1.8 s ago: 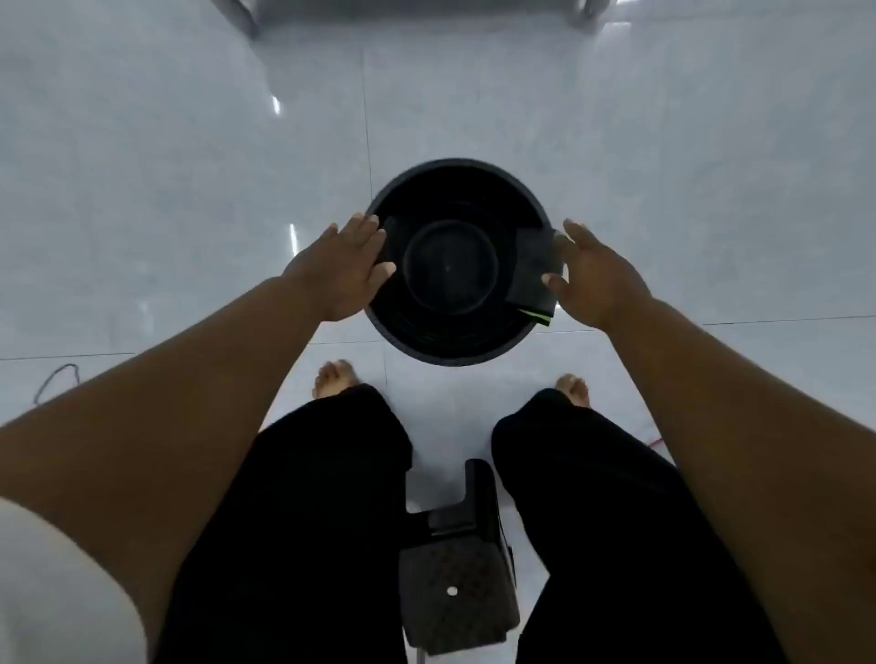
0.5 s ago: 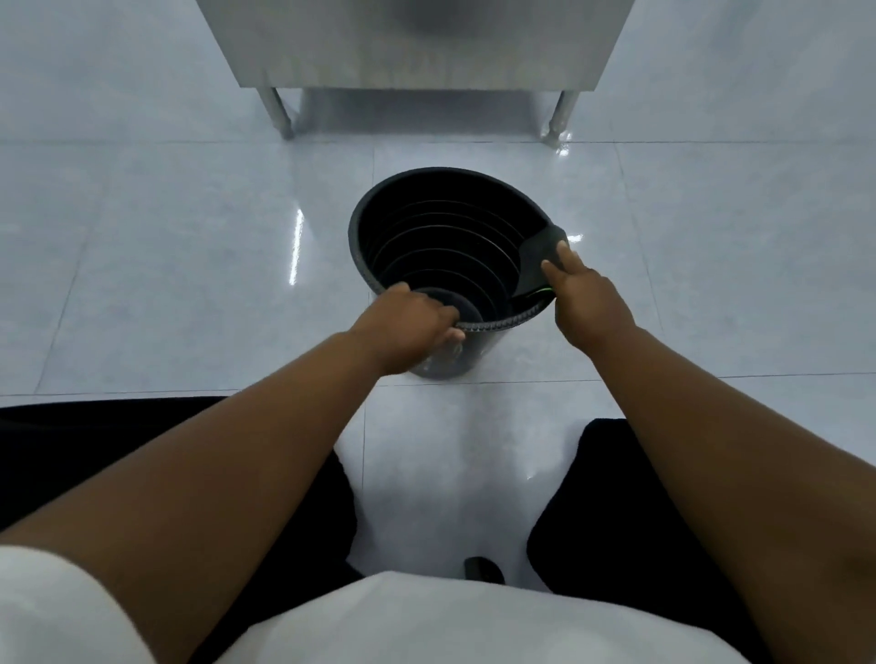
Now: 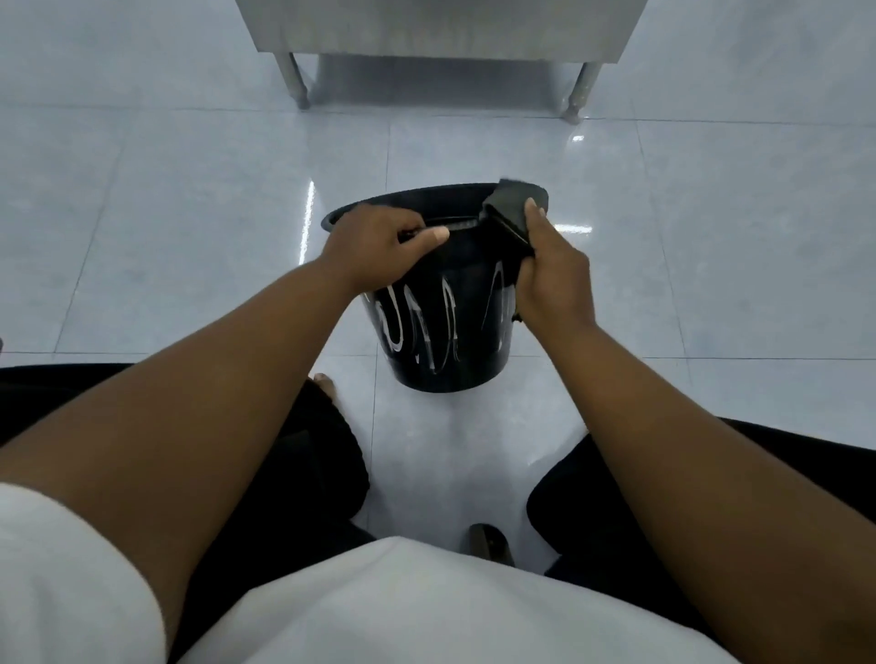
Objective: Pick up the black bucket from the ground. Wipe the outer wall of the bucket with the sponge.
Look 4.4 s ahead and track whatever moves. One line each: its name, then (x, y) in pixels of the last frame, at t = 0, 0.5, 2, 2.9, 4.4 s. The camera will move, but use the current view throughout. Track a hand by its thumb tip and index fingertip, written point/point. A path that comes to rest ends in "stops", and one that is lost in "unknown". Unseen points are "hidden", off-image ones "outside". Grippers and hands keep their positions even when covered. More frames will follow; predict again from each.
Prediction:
black plastic bucket: (438, 285) (416, 276) (423, 270) (423, 267) (414, 276)
dark grey and green sponge cloth: (509, 216) (462, 219) (492, 303) (487, 239) (456, 256)
left hand: (443, 228)/(421, 248) (444, 171)/(402, 217) (419, 186)/(386, 228) (421, 183)/(384, 229) (404, 168)/(398, 225)
right hand: (538, 256)/(531, 203) (440, 249)/(454, 211) (503, 260)/(483, 278) (486, 205)/(487, 201) (446, 230)/(464, 199)

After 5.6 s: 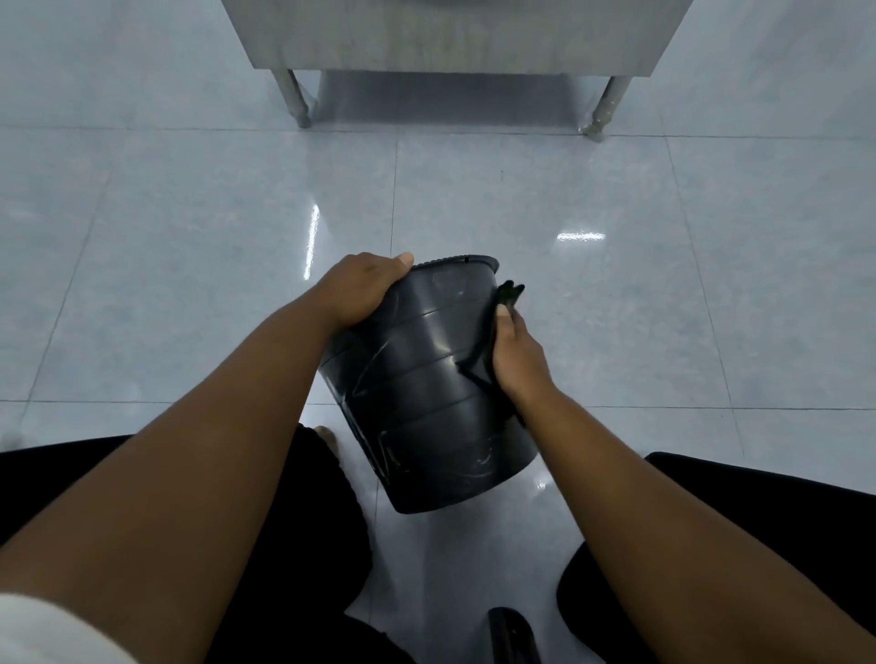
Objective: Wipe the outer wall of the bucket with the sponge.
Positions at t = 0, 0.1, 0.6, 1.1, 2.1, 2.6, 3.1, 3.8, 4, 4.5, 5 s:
black plastic bucket: (424, 379) (419, 380) (419, 382) (423, 375) (449, 364) (434, 372) (433, 373) (427, 377) (436, 374) (430, 377) (427, 376)
dark grey and green sponge cloth: (493, 335) (460, 317) (488, 410) (401, 441) (403, 404) (510, 354) (409, 359) (416, 327) (399, 429) (511, 370) (437, 324)
left hand: (409, 250)/(405, 297) (414, 251)/(403, 298) (410, 256)/(383, 302) (395, 260)/(361, 303) (448, 224)/(437, 273) (418, 245)/(416, 282) (422, 238)/(420, 280) (427, 225)/(436, 280) (443, 246)/(442, 290) (432, 246)/(430, 292) (431, 236)/(428, 285)
right hand: (496, 306)/(503, 299) (442, 304)/(476, 269) (469, 408)/(486, 347) (377, 480)/(357, 414) (372, 441)/(350, 385) (510, 332)/(512, 318) (399, 395)/(380, 334) (391, 357)/(396, 300) (389, 456)/(365, 414) (514, 332)/(512, 334) (421, 344)/(427, 280)

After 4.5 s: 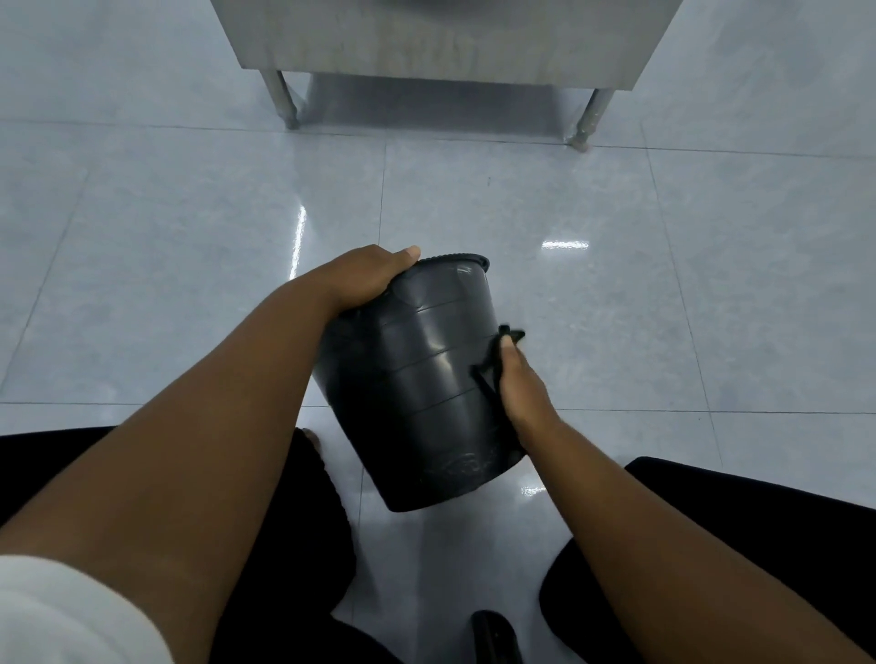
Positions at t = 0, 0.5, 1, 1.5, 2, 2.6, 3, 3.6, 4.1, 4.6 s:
black plastic bucket: (415, 378) (412, 377) (412, 383) (417, 376) (415, 382) (396, 394) (400, 393) (399, 394) (397, 397) (397, 401)
dark grey and green sponge cloth: (495, 372) (422, 326) (488, 336) (437, 434) (432, 358) (476, 386) (396, 420) (456, 362) (431, 340) (477, 366)
left hand: (418, 247)/(416, 294) (417, 238)/(414, 287) (407, 258)/(407, 294) (405, 257)/(399, 297) (398, 251)/(378, 307) (414, 261)/(391, 301) (418, 260)/(380, 297) (422, 259)/(393, 298) (422, 235)/(420, 301) (415, 257)/(405, 305)
right hand: (499, 335)/(497, 337) (406, 345)/(413, 282) (488, 287)/(486, 305) (432, 482)/(421, 412) (388, 387)/(411, 313) (467, 379)/(477, 351) (368, 473)/(364, 402) (439, 356)/(476, 328) (413, 361)/(430, 294) (475, 313)/(472, 321)

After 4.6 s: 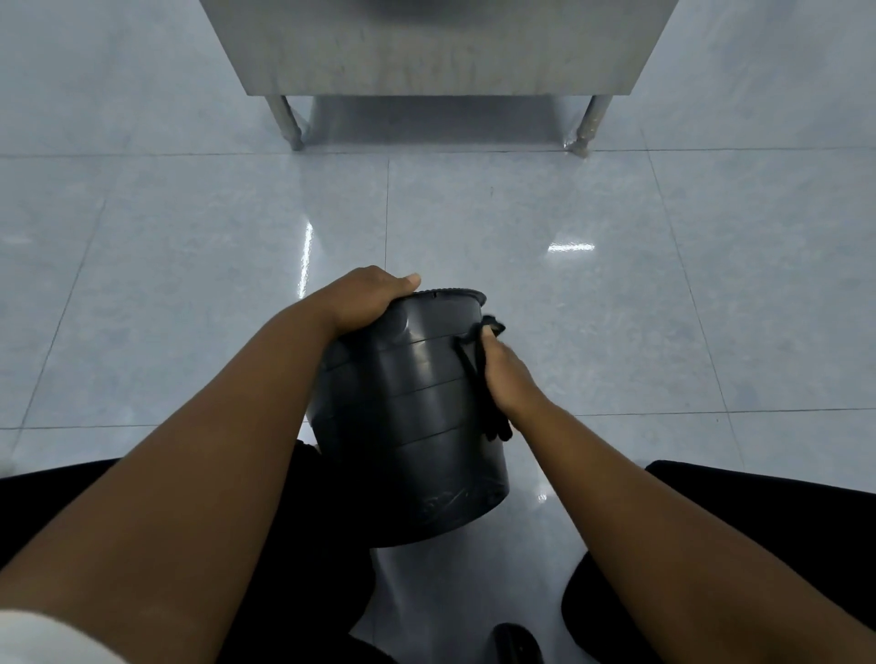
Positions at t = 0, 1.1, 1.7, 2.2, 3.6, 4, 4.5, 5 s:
black plastic bucket: (407, 415) (424, 395) (419, 388) (421, 388) (426, 382) (443, 379) (444, 387) (452, 381)
dark grey and green sponge cloth: (485, 376) (370, 431) (499, 384) (373, 443) (454, 289) (397, 443) (504, 346) (434, 402)
left hand: (418, 272)/(411, 319) (403, 279)/(383, 322) (382, 279)/(383, 314) (422, 257)/(393, 304) (421, 230)/(436, 290) (432, 239)/(428, 288) (440, 242)/(447, 291) (437, 256)/(425, 305)
right hand: (480, 324)/(478, 332) (371, 478)/(348, 420) (497, 365)/(509, 339) (379, 494)/(345, 423) (423, 300)/(477, 261) (400, 475)/(373, 436) (486, 331)/(512, 303) (418, 446)/(403, 377)

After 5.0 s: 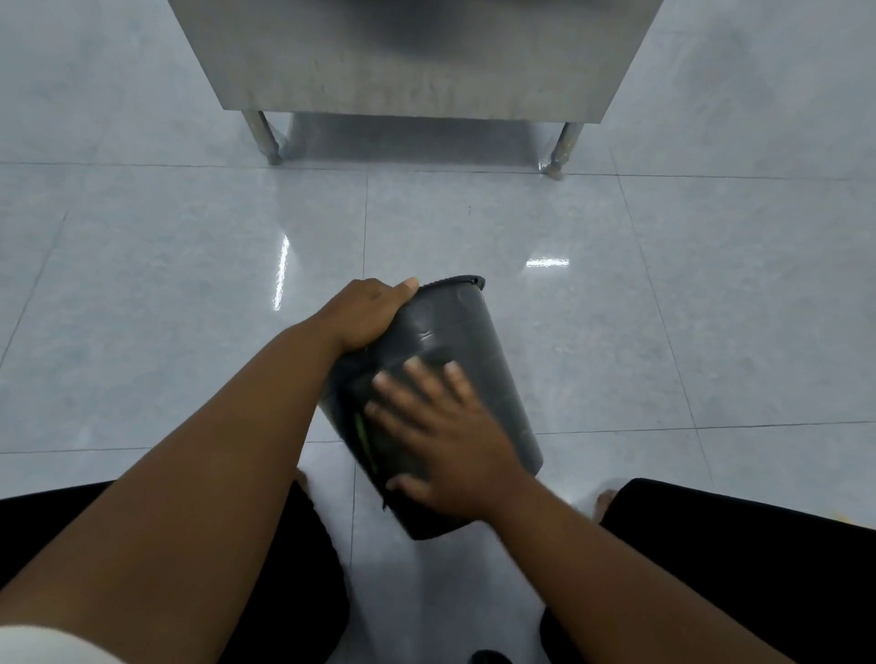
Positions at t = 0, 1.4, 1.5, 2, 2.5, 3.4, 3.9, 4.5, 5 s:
black plastic bucket: (428, 403) (402, 411) (404, 409) (409, 409) (411, 408) (420, 414) (429, 397) (411, 390) (416, 390)
dark grey and green sponge cloth: (411, 424) (407, 388) (371, 426) (479, 342) (355, 456) (365, 448) (496, 365) (429, 433) (420, 419)
left hand: (414, 277)/(402, 326) (383, 281)/(358, 326) (384, 282)/(362, 329) (397, 263)/(409, 323) (403, 260)/(404, 308) (413, 288)/(412, 341) (382, 270)/(399, 328) (390, 268)/(369, 316) (394, 271)/(382, 316)
right hand: (394, 470)/(379, 399) (359, 428)/(383, 352) (344, 481)/(326, 408) (471, 310)/(474, 329) (359, 504)/(329, 457) (360, 504)/(335, 456) (472, 346)/(500, 323) (398, 494)/(397, 394) (366, 478)/(394, 383)

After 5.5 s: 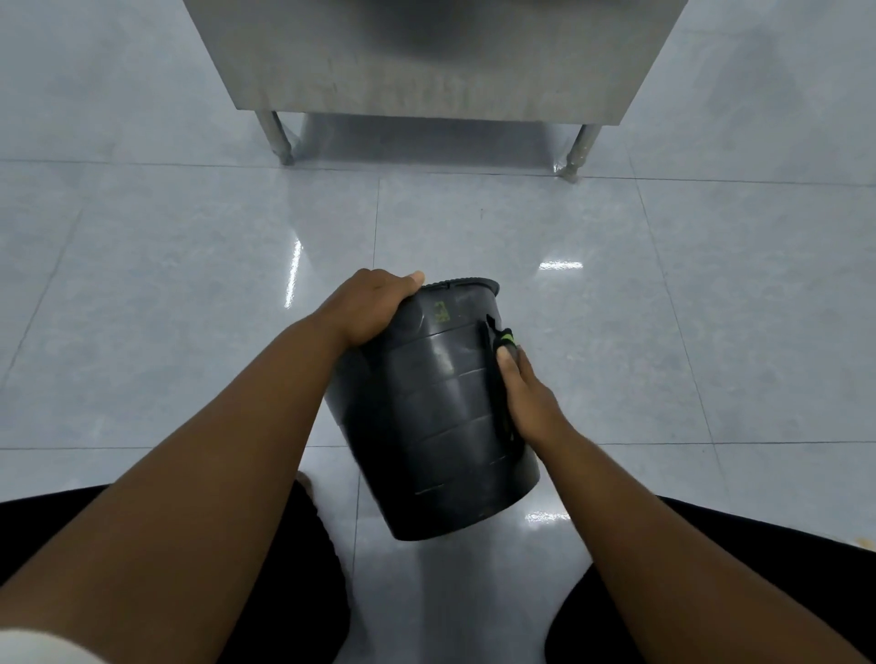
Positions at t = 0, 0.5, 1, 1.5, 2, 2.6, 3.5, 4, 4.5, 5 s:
black plastic bucket: (431, 405) (428, 409) (437, 408) (433, 404) (423, 412) (422, 412) (449, 386) (437, 402) stops
dark grey and green sponge cloth: (504, 370) (431, 359) (498, 323) (410, 459) (467, 404) (518, 411) (477, 382) (414, 400) (482, 328) (492, 437)
left hand: (422, 270)/(406, 315) (428, 265)/(423, 316) (428, 267)/(426, 315) (415, 278)/(386, 320) (414, 278)/(387, 325) (395, 290)/(380, 322) (401, 280)/(396, 322) (404, 279)/(382, 319) stops
right hand: (496, 350)/(512, 342) (402, 398)/(413, 318) (483, 315)/(503, 307) (395, 499)/(370, 451) (431, 418)/(468, 346) (512, 404)/(513, 390) (429, 400)/(479, 327) (384, 452)/(374, 386) (462, 326)/(504, 298) (474, 462)/(490, 392)

